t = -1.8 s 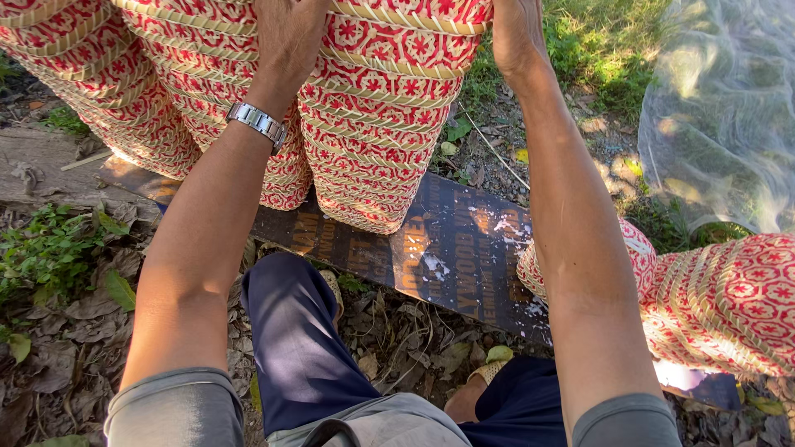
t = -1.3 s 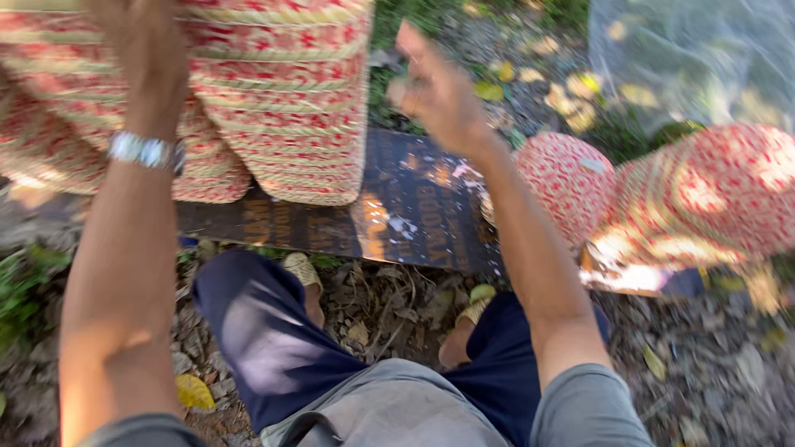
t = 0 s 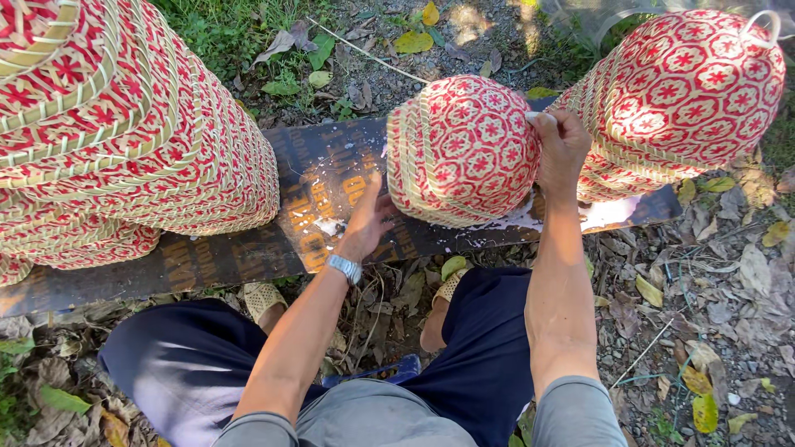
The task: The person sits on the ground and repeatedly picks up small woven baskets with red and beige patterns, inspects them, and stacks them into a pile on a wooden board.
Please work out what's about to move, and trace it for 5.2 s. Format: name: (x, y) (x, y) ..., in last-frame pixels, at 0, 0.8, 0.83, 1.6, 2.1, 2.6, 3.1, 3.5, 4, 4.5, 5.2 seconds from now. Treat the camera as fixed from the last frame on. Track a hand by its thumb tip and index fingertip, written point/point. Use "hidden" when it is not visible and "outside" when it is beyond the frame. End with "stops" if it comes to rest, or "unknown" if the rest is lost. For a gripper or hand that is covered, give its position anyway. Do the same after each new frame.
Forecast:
red and beige woven basket with white loop: (475, 147) (451, 128) (451, 129) (497, 90) (442, 133) (428, 149) (428, 149) (428, 149) hidden hidden hidden
red and beige woven basket with white loop: hidden hidden hidden (346, 189) (312, 186) (315, 173) (359, 173) (506, 69) (455, 125) (440, 134) (440, 134)
red and beige woven basket with white loop: hidden hidden hidden hidden hidden (304, 174) (307, 213) (306, 228) (335, 204) (381, 217) (379, 220)
left hand: (376, 180)/(385, 181) (427, 163)/(441, 156) (427, 163)/(440, 156) (310, 222)/(324, 206) (324, 213)/(334, 198) (346, 200)/(362, 197) (296, 249)/(311, 242) (272, 260)/(295, 240) (278, 242)/(299, 226) (295, 256)/(317, 228) (300, 234)/(316, 219)
right hand: (539, 117)/(540, 124) (437, 159)/(452, 125) (438, 159)/(452, 125) (502, 144)/(492, 121) (434, 185)/(441, 168) (349, 194)/(350, 164) (413, 177)/(424, 146) (547, 109)/(537, 78) (461, 186)/(458, 173) (456, 177)/(424, 167) (451, 177)/(425, 171)

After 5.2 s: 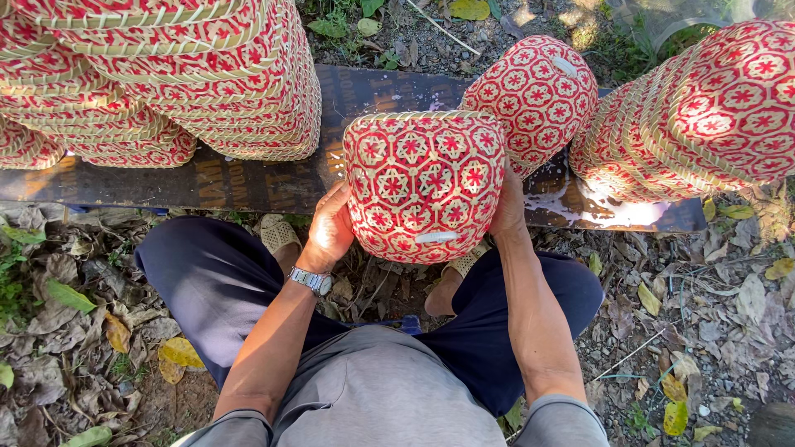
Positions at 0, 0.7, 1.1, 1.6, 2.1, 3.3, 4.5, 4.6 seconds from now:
red and beige woven basket with white loop: (425, 186) (407, 160) (413, 164) (419, 162) (434, 106) (436, 134) (409, 125) (413, 127)
left hand: (344, 185)/(361, 173) (339, 169)/(362, 162) (371, 175)/(347, 129) (381, 185)/(379, 154) (346, 148)/(340, 112) (361, 188)/(352, 130) (348, 185)/(333, 133) (348, 185)/(335, 135)
right hand: (506, 156)/(477, 147) (488, 164)/(467, 155) (489, 155)/(465, 156) (489, 160)/(472, 154) (412, 207)/(426, 199) (415, 158)/(395, 131) (538, 148)/(540, 133) (541, 160)/(535, 142)

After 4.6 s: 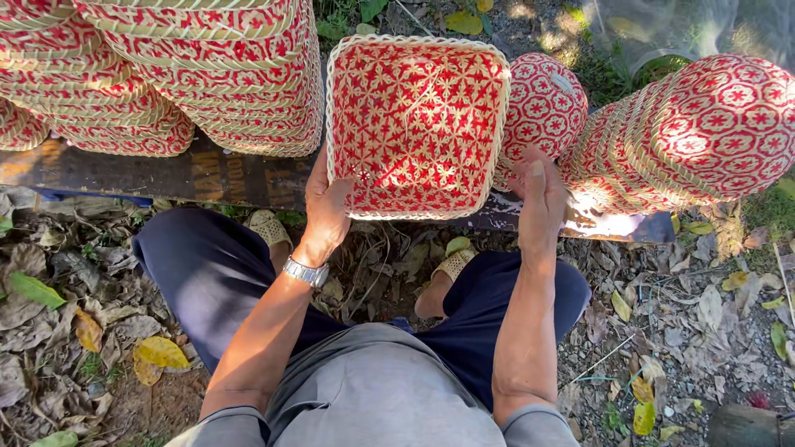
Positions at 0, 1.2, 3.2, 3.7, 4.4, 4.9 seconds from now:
red and beige woven basket with white loop: (416, 128) (433, 114) hidden hidden hidden hidden
left hand: (351, 181)/(340, 132) (356, 159)/(390, 155) unknown
right hand: (536, 163)/(528, 148) (472, 172)/(480, 147) unknown

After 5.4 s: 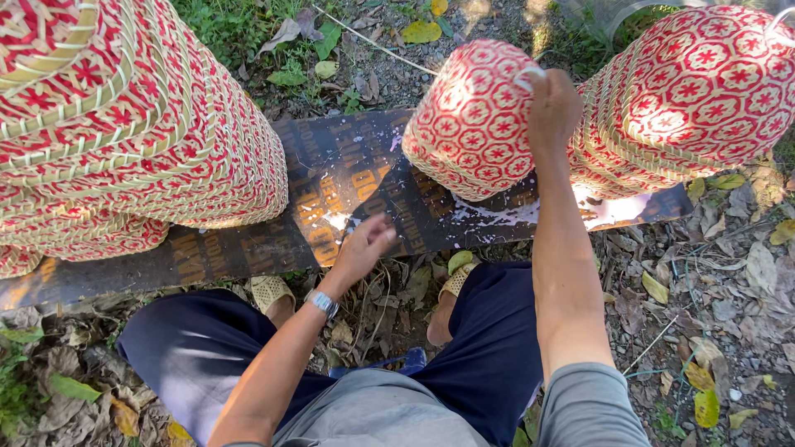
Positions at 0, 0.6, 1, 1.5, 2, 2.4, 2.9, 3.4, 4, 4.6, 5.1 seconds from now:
red and beige woven basket with white loop: hidden (430, 150) (378, 155) (361, 166) (326, 189) (313, 195) (323, 215) (378, 208) (468, 149) (475, 157) (429, 187)
red and beige woven basket with white loop: (475, 118) (519, 128) (495, 144) (483, 153) (483, 153) (483, 153) (483, 153) (483, 153) hidden hidden hidden
red and beige woven basket with white loop: hidden hidden hidden hidden hidden (321, 175) (330, 188) (340, 197) (291, 234) (334, 233) (365, 215)
left hand: (392, 233)/(382, 213) (371, 142)/(383, 133) (307, 152)/(331, 145) (350, 174)/(372, 163) (351, 191)/(370, 186) (354, 204)/(372, 196) (340, 167)/(358, 162) (311, 178)/(326, 169) (250, 233)/(256, 208) (274, 227)/(287, 204) (274, 208)/(295, 187)
right hand: (535, 76)/(537, 88) (577, 123)/(561, 132) (543, 120)/(546, 120) (377, 198)/(390, 147) (365, 203)/(375, 162) (369, 211)/(375, 172) (375, 203)/(388, 163) (423, 176)/(445, 149) (538, 158)/(569, 118) (490, 202)/(489, 175) (443, 188)/(420, 175)

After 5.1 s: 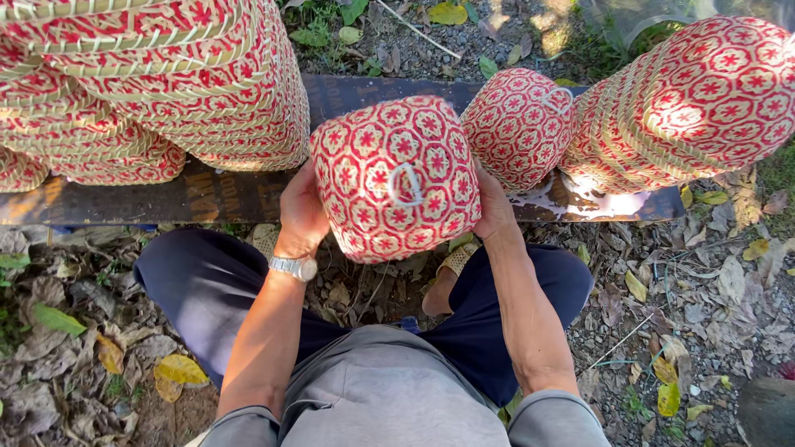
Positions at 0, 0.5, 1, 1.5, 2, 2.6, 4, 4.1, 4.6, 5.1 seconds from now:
red and beige woven basket with white loop: (395, 178) (410, 155) (425, 142) (434, 113) (419, 131) (440, 147) (427, 146) (416, 147) (404, 137) (403, 124)
left hand: (308, 157)/(330, 140) (372, 177)/(352, 144) (359, 180)/(350, 148) (368, 160)/(345, 131) (353, 177)/(338, 130) (362, 188)/(350, 138) (362, 189)/(343, 147) (359, 190)/(340, 147) (344, 173)/(342, 143) (346, 172)/(361, 156)
right hand: (476, 161)/(452, 147) (470, 159)/(459, 157) (474, 161)/(471, 158) (413, 199)/(421, 195) (460, 150)/(449, 129) (443, 138)/(433, 113) (425, 151)/(420, 123) (408, 157)/(400, 131) (526, 146)/(505, 142) (467, 168)/(454, 148)

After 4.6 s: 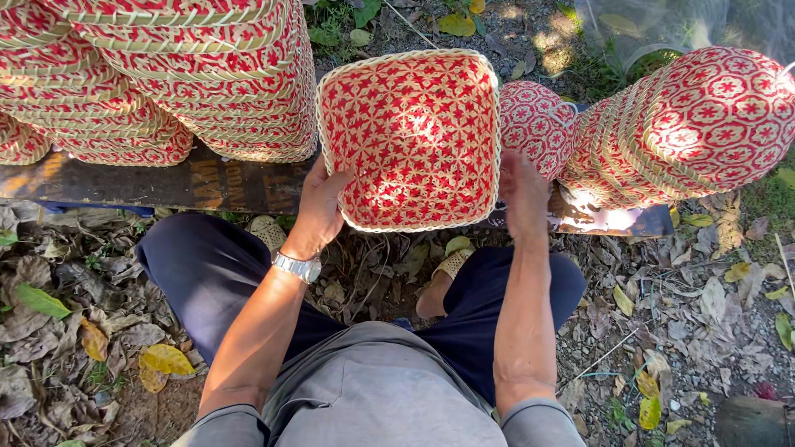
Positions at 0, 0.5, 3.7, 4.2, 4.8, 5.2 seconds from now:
red and beige woven basket with white loop: (410, 140) (409, 128) outside hidden hidden hidden
left hand: (350, 172)/(350, 143) (352, 171)/(368, 157) unknown
right hand: (525, 155)/(505, 151) (469, 173)/(456, 154) outside unknown

